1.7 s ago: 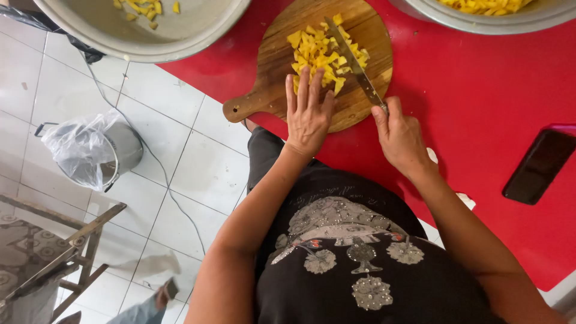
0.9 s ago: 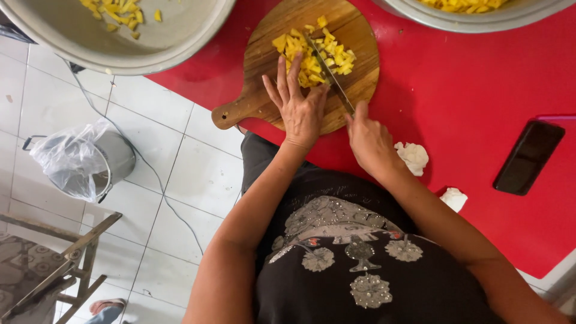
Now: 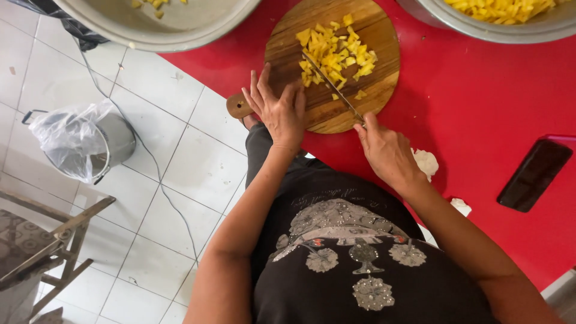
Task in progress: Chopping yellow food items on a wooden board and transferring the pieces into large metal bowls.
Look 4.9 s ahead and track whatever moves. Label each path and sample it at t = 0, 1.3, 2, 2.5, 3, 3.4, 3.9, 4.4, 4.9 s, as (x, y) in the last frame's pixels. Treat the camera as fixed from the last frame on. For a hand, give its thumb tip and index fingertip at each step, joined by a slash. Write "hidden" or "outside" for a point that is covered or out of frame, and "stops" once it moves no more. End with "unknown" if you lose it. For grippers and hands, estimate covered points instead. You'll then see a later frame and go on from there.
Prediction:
kitchen knife: (340, 95) (325, 107) (344, 108) (341, 109) (334, 110) (332, 107) (321, 95) (332, 108) (305, 100)
left hand: (302, 87)/(296, 88) (298, 54)/(291, 50) (298, 58)/(294, 46) (296, 92)/(289, 73) (301, 94)/(289, 89) (302, 94)/(289, 89) (299, 93)/(287, 86) (291, 100)/(283, 105) (294, 98)/(287, 110)
right hand: (356, 131)/(365, 126) (339, 132)/(350, 127) (362, 141)/(375, 138) (356, 141)/(364, 136) (349, 134)/(357, 132) (349, 135)/(358, 134) (334, 126)/(342, 125) (350, 136)/(359, 134) (324, 131)/(330, 128)

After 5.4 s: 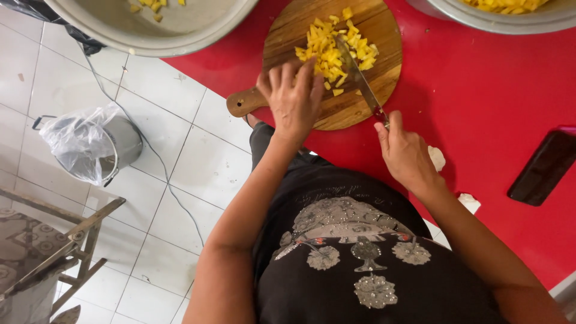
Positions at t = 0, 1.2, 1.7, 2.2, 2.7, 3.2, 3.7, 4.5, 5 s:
kitchen knife: (365, 88) (374, 100) (369, 101) (358, 98) (362, 103) (367, 97) (336, 113) (327, 107) (306, 96)
left hand: (320, 72)/(312, 59) (343, 69)/(317, 53) (335, 82)/(327, 68) (328, 75)/(326, 74) (310, 91)/(298, 82) (302, 41)/(293, 20) (311, 37)/(306, 33) (293, 92)/(286, 103) (293, 93)/(288, 102)
right hand: (377, 128)/(390, 129) (386, 135)/(396, 138) (384, 138)/(396, 137) (371, 136)/(383, 134) (379, 138)/(386, 134) (383, 131)/(394, 131) (356, 142)/(366, 131) (351, 135)/(361, 133) (327, 123)/(335, 122)

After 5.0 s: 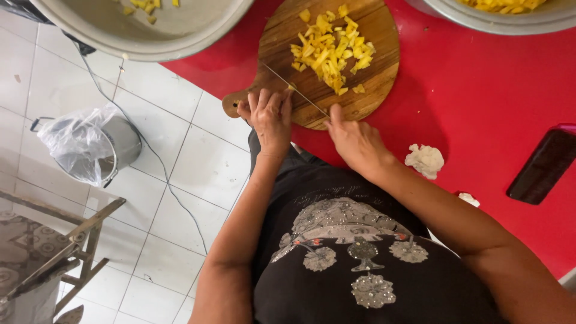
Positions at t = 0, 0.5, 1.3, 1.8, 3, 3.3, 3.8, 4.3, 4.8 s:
kitchen knife: (304, 97) (332, 116) (343, 101) (319, 108) (352, 106) (347, 107) (347, 114) (333, 105) (350, 132)
left hand: (291, 94)/(286, 103) (323, 63)/(318, 53) (307, 92)/(298, 91) (293, 95)/(290, 95) (316, 93)/(309, 93) (318, 95)/(311, 94) (316, 94)/(305, 102) (315, 94)/(309, 102) (345, 93)/(329, 94)
right hand: (325, 123)/(333, 123) (351, 147)/(364, 139) (363, 129)/(371, 129) (344, 131)/(354, 133) (368, 140)/(379, 135) (363, 141)/(374, 137) (366, 142)/(378, 140) (356, 134)/(365, 133) (367, 160)/(379, 151)

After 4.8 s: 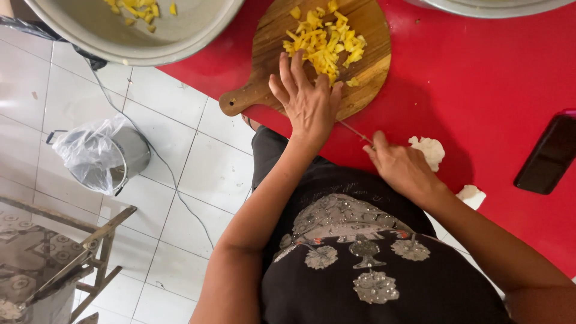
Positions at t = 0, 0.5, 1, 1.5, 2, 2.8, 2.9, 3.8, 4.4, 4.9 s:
kitchen knife: (347, 126) (344, 115) (344, 108) (322, 110) (322, 105) (334, 105) (335, 112) (103, 13) outside outside
round wooden cutting board: (320, 57) (320, 57) (320, 57) (320, 57) (320, 57) (328, 61) (331, 61) (58, 15) outside outside
batch of chopped yellow pieces: (325, 42) (325, 42) (325, 42) (325, 42) (325, 42) (325, 42) (325, 42) outside outside outside
left hand: (340, 87)/(323, 89) (321, 88)/(319, 94) (322, 90)/(321, 105) (295, 100)/(285, 104) (293, 93)/(287, 103) (277, 126)/(265, 104) (286, 131)/(270, 112) (81, 144)/(46, 133) (14, 84)/outside outside
right hand: (366, 153)/(377, 143) (359, 136)/(373, 125) (361, 131)/(375, 123) (348, 132)/(359, 129) (348, 129)/(357, 126) (358, 133)/(369, 128) (358, 139)/(369, 134) (160, 43)/(177, 25) outside outside

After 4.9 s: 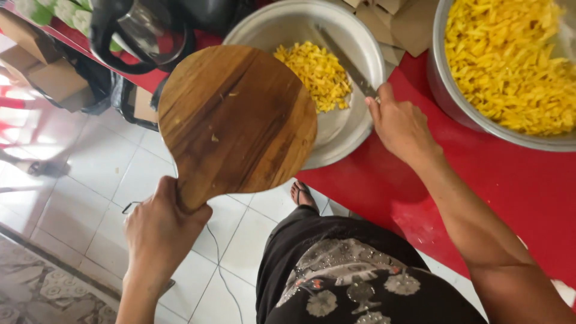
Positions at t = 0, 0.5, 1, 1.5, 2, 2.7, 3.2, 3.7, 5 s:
kitchen knife: (350, 67) (432, 134) (415, 170) (408, 175) (408, 173) (408, 168) (408, 170) (413, 162) (401, 174)
round wooden cutting board: (236, 121) (367, 196) (395, 181) (405, 171) stops
small yellow food strip: hidden hidden hidden hidden hidden hidden (431, 122) (386, 163) (392, 174)
left hand: (201, 211)/(177, 204) (309, 269)/(293, 247) (350, 226)/(341, 210) (452, 145)/(457, 133) (520, 64)/(511, 66) (535, 64)/(533, 69) (435, 128)/(431, 121) (383, 169)/(382, 160) (394, 180)/(387, 176)
right hand: (369, 101)/(384, 101) (459, 178)/(474, 173) (437, 193)/(443, 190) (420, 191)/(431, 188) (427, 195)/(438, 194) (433, 193)/(432, 185) (429, 192)/(433, 187) (436, 186)/(441, 180) (419, 199)/(422, 198)

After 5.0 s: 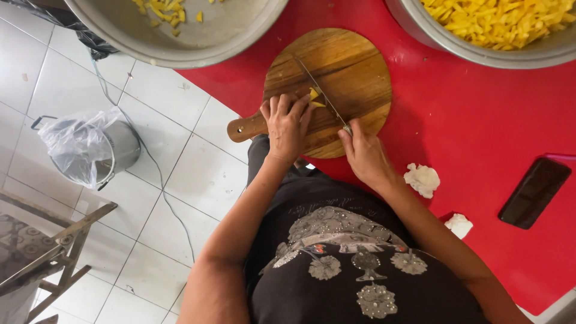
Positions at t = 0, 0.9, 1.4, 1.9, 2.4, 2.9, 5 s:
kitchen knife: (328, 100) (333, 113) (327, 111) (346, 125) (323, 110) (332, 121) (337, 110)
left hand: (315, 105)/(308, 99) (315, 107)/(304, 108) (315, 104)/(309, 109) (314, 101)/(307, 106) (346, 111)/(337, 129) (342, 114)/(354, 123) (349, 102)/(361, 114)
right hand: (341, 130)/(347, 130) (352, 146)/(361, 143) (346, 140)/(357, 146) (365, 155)/(373, 155) (355, 141)/(365, 131) (450, 32)/(455, 6) unknown

